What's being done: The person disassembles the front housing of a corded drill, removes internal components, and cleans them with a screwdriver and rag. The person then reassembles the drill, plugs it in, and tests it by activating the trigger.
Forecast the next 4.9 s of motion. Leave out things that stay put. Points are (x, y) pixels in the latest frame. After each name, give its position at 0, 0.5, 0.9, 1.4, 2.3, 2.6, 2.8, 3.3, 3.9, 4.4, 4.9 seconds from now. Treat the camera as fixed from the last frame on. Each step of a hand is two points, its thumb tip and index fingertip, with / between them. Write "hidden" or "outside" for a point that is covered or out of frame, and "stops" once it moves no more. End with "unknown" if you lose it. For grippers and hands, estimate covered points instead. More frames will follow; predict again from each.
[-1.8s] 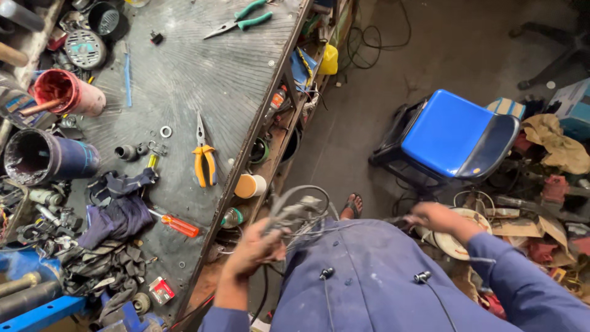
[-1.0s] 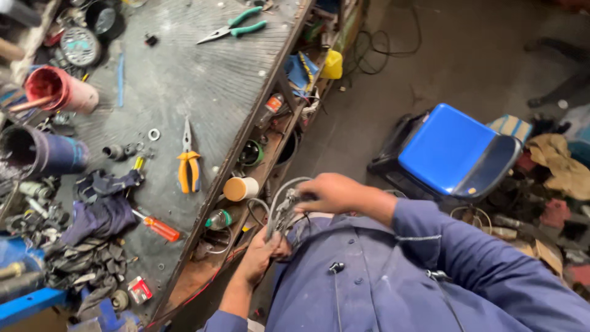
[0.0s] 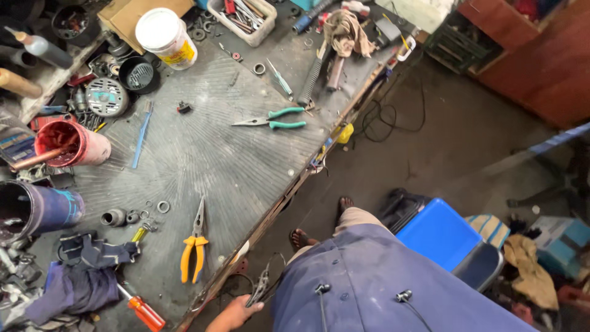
grey power cord with plug: (498, 166) (473, 117) (467, 92) (462, 33) (304, 213) (304, 213) (304, 213) (304, 213) (304, 213) hidden hidden
left hand: (276, 298)/(265, 297) (276, 262)/(261, 258) (328, 192)/(319, 190) (327, 231)/(321, 233) (326, 273)/(314, 277) (364, 307)/(355, 309) (382, 321)/(374, 324) outside outside outside outside
right hand: (488, 281)/(487, 269) (517, 3)/outside outside outside unknown

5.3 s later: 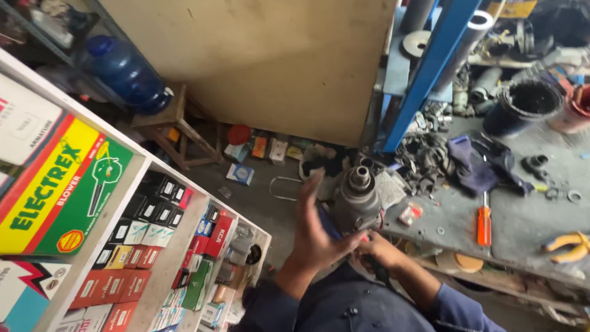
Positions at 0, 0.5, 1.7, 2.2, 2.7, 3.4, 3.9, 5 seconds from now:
teal and grey corded drill: (360, 205) (362, 203) (361, 203) (365, 210) (363, 210) (363, 210) (363, 210) (370, 232)
left hand: (358, 232)/(318, 186) (381, 223)/(346, 174) (381, 224)/(346, 174) (323, 220)/(315, 180) (300, 211)/(295, 179) (287, 188)/(287, 170) (391, 180)/(387, 155) (401, 169)/(394, 155)
right hand: (350, 246)/(349, 250) (351, 249)/(353, 254) (351, 247)/(351, 249) (361, 256)/(376, 251) (319, 306)/(309, 306) (323, 280)/(321, 281) (465, 220)/(456, 212) (354, 243)/(351, 246)

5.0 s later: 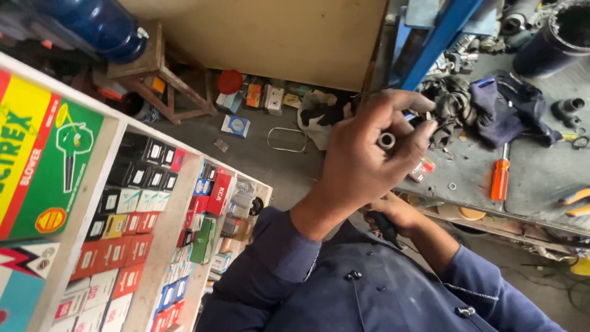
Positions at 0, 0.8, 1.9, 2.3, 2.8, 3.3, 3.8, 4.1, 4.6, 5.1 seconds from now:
teal and grey corded drill: (383, 198) (382, 203) (369, 177) (370, 173) (366, 171) (555, 236) outside outside outside outside
metal vise handle: hidden hidden (329, 209) (324, 190) (331, 208) hidden hidden hidden hidden hidden
left hand: (431, 129)/(423, 111) (432, 130)/(426, 113) (343, 206)/(335, 195) (279, 182)/(312, 166) (323, 188)/(301, 152) (334, 203)/(352, 154) (450, 124)/(457, 143) (500, 137)/(509, 158) (540, 132)/(539, 147) (572, 115)/(568, 129)
right hand: (360, 202)/(356, 204) (361, 201)/(352, 202) (362, 206)/(359, 209) (359, 203)/(359, 210) (359, 211)/(356, 206) (445, 258)/(458, 249) (578, 275)/outside outside outside outside

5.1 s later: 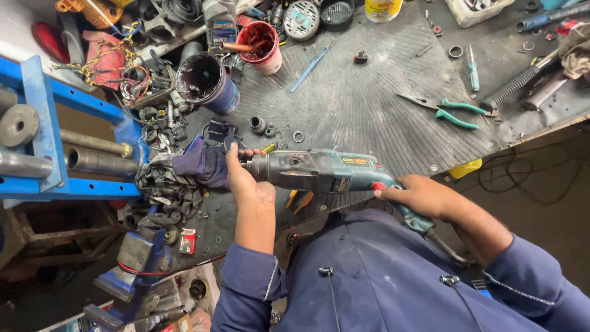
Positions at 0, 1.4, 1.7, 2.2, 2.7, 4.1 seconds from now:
teal and grey corded drill: (323, 172) (343, 174) (342, 175) (347, 166) (391, 130) (381, 143)
left hand: (233, 145)/(241, 155) (254, 152)/(260, 163) (255, 154)/(261, 163) (255, 146)/(272, 148) (275, 118)/(306, 104) (263, 220)/(293, 208)
right hand: (380, 194)/(398, 203) (396, 194)/(413, 190) (398, 195)/(415, 192) (402, 187)/(416, 194) (410, 165)/(431, 165) (406, 290)/(431, 301)

